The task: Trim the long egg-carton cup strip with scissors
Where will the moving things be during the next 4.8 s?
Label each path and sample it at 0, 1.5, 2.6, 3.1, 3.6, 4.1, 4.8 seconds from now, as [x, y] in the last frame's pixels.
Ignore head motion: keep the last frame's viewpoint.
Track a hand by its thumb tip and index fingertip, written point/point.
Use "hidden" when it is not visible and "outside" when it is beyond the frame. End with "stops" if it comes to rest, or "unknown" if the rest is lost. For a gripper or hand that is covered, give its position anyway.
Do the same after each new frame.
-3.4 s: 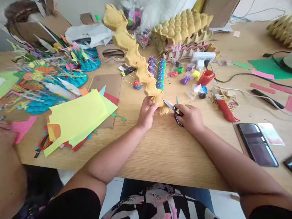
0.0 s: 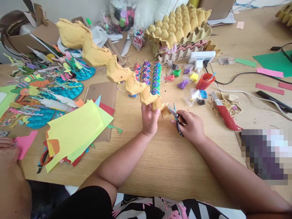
long yellow egg-carton strip: [120, 75] [118, 88] [120, 89] [120, 91] [118, 100] [120, 109] [121, 111]
left hand: [159, 109]/[153, 97] [165, 113]/[154, 98] [167, 112]/[154, 97] [168, 112]/[154, 96] [168, 112]/[155, 98] [169, 114]/[163, 102] [170, 114]/[160, 103]

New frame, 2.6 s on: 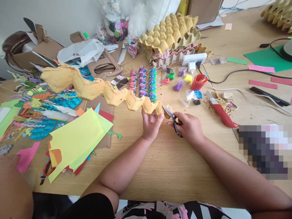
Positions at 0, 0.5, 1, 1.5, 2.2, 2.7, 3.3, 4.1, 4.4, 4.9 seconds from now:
long yellow egg-carton strip: [116, 96] [117, 97] [115, 107] [118, 115] [119, 117] [119, 116] [119, 114] [120, 99] [120, 98] [120, 94]
left hand: [163, 115]/[150, 101] [164, 114]/[150, 100] [164, 114]/[151, 102] [166, 116]/[158, 105] [167, 116]/[156, 106] [167, 116]/[158, 106] [167, 116]/[159, 106] [165, 116]/[157, 106] stops

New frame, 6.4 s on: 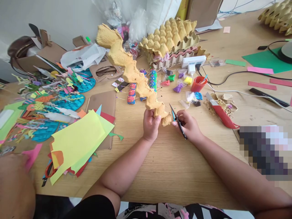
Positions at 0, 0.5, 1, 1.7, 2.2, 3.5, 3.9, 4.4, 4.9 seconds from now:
long yellow egg-carton strip: [136, 77] [141, 75] [145, 73] [150, 72] [155, 73] [150, 73] stops
right hand: [169, 124]/[177, 119] [172, 119]/[180, 116] [169, 124]/[176, 119] [167, 129]/[174, 124] stops

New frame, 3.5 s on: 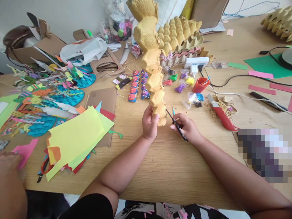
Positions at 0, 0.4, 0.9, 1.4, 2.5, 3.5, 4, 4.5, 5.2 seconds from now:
long yellow egg-carton strip: [154, 71] [150, 71] [151, 72] [152, 71] [147, 73] [146, 73] [155, 72] [160, 71] [164, 72]

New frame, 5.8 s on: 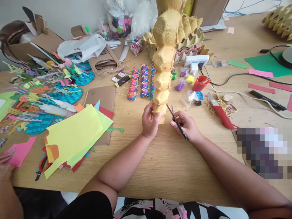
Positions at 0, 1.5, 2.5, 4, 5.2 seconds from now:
long yellow egg-carton strip: [163, 69] [164, 70] [156, 67] [184, 77] [200, 92]
left hand: [161, 112]/[157, 102] [160, 111]/[157, 100] [156, 109]/[155, 99] [155, 108]/[143, 99] [156, 107]/[150, 98]

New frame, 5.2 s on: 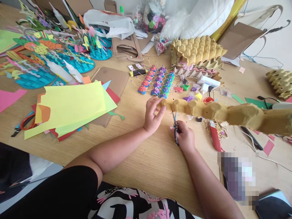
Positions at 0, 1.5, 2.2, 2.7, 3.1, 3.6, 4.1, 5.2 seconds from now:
long yellow egg-carton strip: [210, 111] [191, 118] [191, 118] [190, 118] [189, 118] [189, 117] [192, 115] [198, 109]
left hand: [166, 108]/[164, 99] [167, 109]/[162, 99] [168, 111]/[164, 100] [168, 110]/[164, 100] [168, 110]/[163, 99] [166, 108]/[161, 99] [165, 106]/[159, 98] [161, 100]/[155, 98]
right hand: [171, 126]/[173, 124] [166, 130]/[171, 129] [166, 130]/[171, 129] [166, 129]/[171, 129] [165, 129]/[170, 128] [164, 130]/[169, 129] [169, 130]/[172, 125] [170, 126]/[173, 125]

